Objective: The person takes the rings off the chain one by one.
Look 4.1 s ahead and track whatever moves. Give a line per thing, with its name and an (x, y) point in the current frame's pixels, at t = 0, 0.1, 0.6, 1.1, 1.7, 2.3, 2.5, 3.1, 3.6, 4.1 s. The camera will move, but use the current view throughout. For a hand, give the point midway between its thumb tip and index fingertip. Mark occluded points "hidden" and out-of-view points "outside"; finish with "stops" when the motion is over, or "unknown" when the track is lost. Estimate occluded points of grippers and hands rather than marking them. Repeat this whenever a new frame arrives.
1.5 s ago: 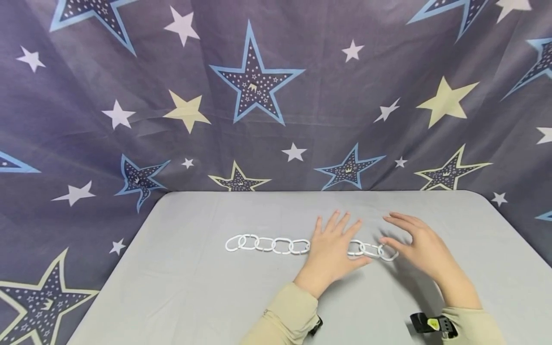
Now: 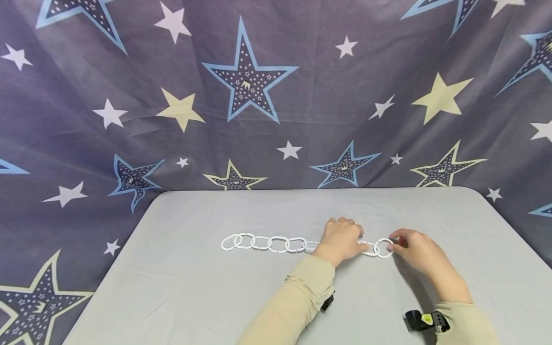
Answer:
white plastic ring: (384, 248) (384, 248) (384, 252) (383, 249) (382, 241) (380, 235) (379, 234) (374, 233) stops
right hand: (381, 243) (381, 243) (382, 246) (381, 241) (382, 232) (378, 224) (375, 223) (371, 223) stops

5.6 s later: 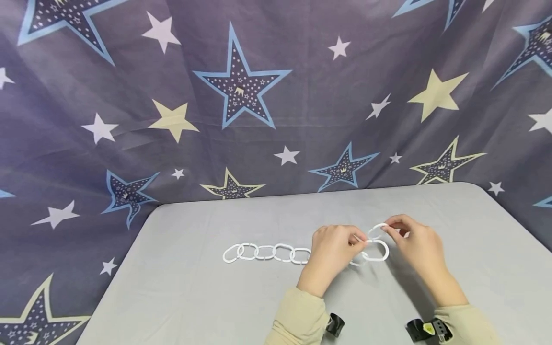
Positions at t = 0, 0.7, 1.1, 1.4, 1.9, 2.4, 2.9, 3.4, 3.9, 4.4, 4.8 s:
white plastic ring: (379, 232) (388, 223) (385, 215) (382, 213) (377, 215) stops
white plastic ring: (375, 250) (371, 248) (373, 248) (372, 247) (373, 248) (372, 247) (372, 247) (371, 246) (371, 246) (367, 242) (361, 238)
left hand: (361, 240) (356, 237) (358, 237) (357, 237) (357, 238) (356, 237) (356, 237) (356, 236) (355, 236) (351, 233) (346, 230)
right hand: (379, 225) (391, 219) (389, 211) (387, 209) (381, 211) (379, 211) (378, 214) (378, 213) (377, 212) (369, 223) (364, 238)

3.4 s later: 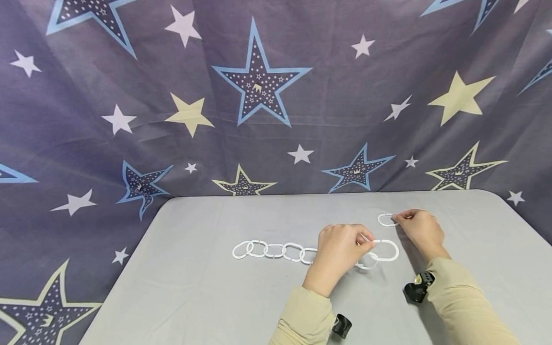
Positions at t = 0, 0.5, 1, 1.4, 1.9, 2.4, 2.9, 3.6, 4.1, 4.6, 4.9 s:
white plastic ring: (384, 250) (384, 250) (380, 246) (374, 241) (367, 236) (363, 233) (359, 231) (356, 237) (355, 239) (354, 237) (351, 238)
white plastic ring: (366, 261) (366, 261) (366, 261) (366, 261) (366, 261) (351, 247) stops
chain of white plastic rings: (303, 255) (303, 254) (301, 254) (297, 253) (294, 252) (291, 252) stops
left hand: (368, 239) (368, 239) (364, 236) (359, 233) (352, 228) (348, 225) (345, 222) (343, 227) stops
right hand: (390, 217) (390, 216) (381, 227) (376, 241) (365, 250) (353, 250) (350, 250) (353, 246) stops

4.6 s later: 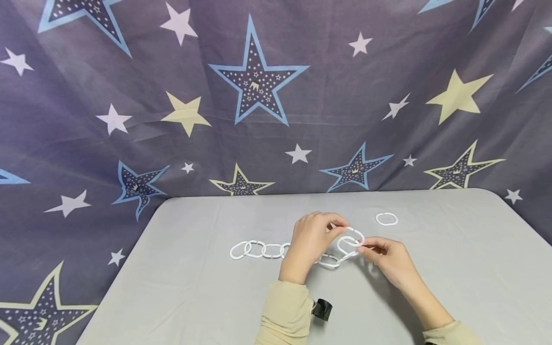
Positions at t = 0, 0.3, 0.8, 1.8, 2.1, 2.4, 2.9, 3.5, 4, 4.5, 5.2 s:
white plastic ring: (353, 237) (350, 237) (346, 241) (346, 243) (346, 243) (346, 241) (347, 235) (345, 218) (349, 220) (353, 217) (358, 219)
chain of white plastic rings: (285, 251) (285, 251) (286, 251) (287, 252) (288, 252) (289, 252) (289, 252) (286, 251) (313, 256) (314, 256) (269, 249)
left hand: (341, 226) (341, 227) (344, 231) (344, 232) (344, 232) (345, 232) (342, 223) (337, 210) (341, 208) (341, 208) (344, 214)

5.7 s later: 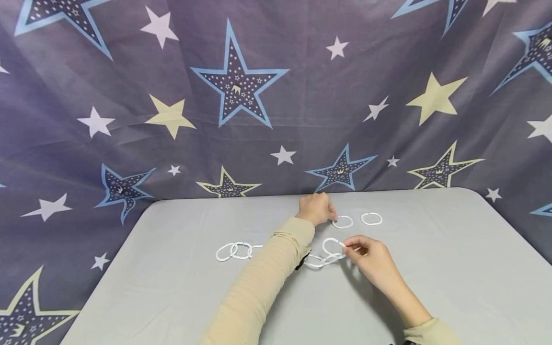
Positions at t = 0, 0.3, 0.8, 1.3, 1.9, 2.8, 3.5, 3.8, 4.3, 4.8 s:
white plastic ring: (334, 247) (334, 247) (333, 247) (333, 246) (334, 245) (334, 245) (335, 248) (335, 252) (334, 253) (334, 259)
chain of white plastic rings: (255, 251) (302, 259) (292, 256) (288, 257) (261, 251) (266, 252) stops
left hand: (330, 217) (328, 222) (318, 230) (313, 245) (315, 258) (316, 263) (318, 253) stops

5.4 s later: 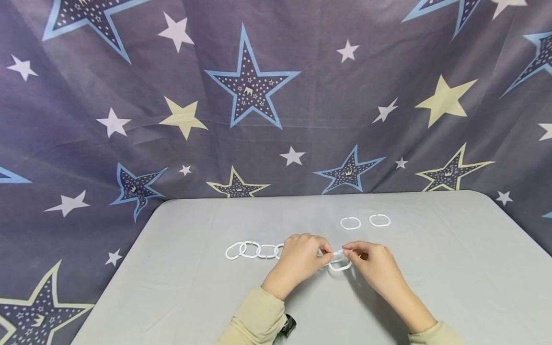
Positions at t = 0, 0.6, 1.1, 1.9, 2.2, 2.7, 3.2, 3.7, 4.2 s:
white plastic ring: (341, 261) (339, 264) (340, 266) (344, 258) (351, 253) (364, 248) (374, 243) (386, 235) (387, 230)
right hand: (338, 248) (338, 252) (337, 253) (343, 247) (349, 242) (362, 237) (373, 233) (386, 227) (388, 222)

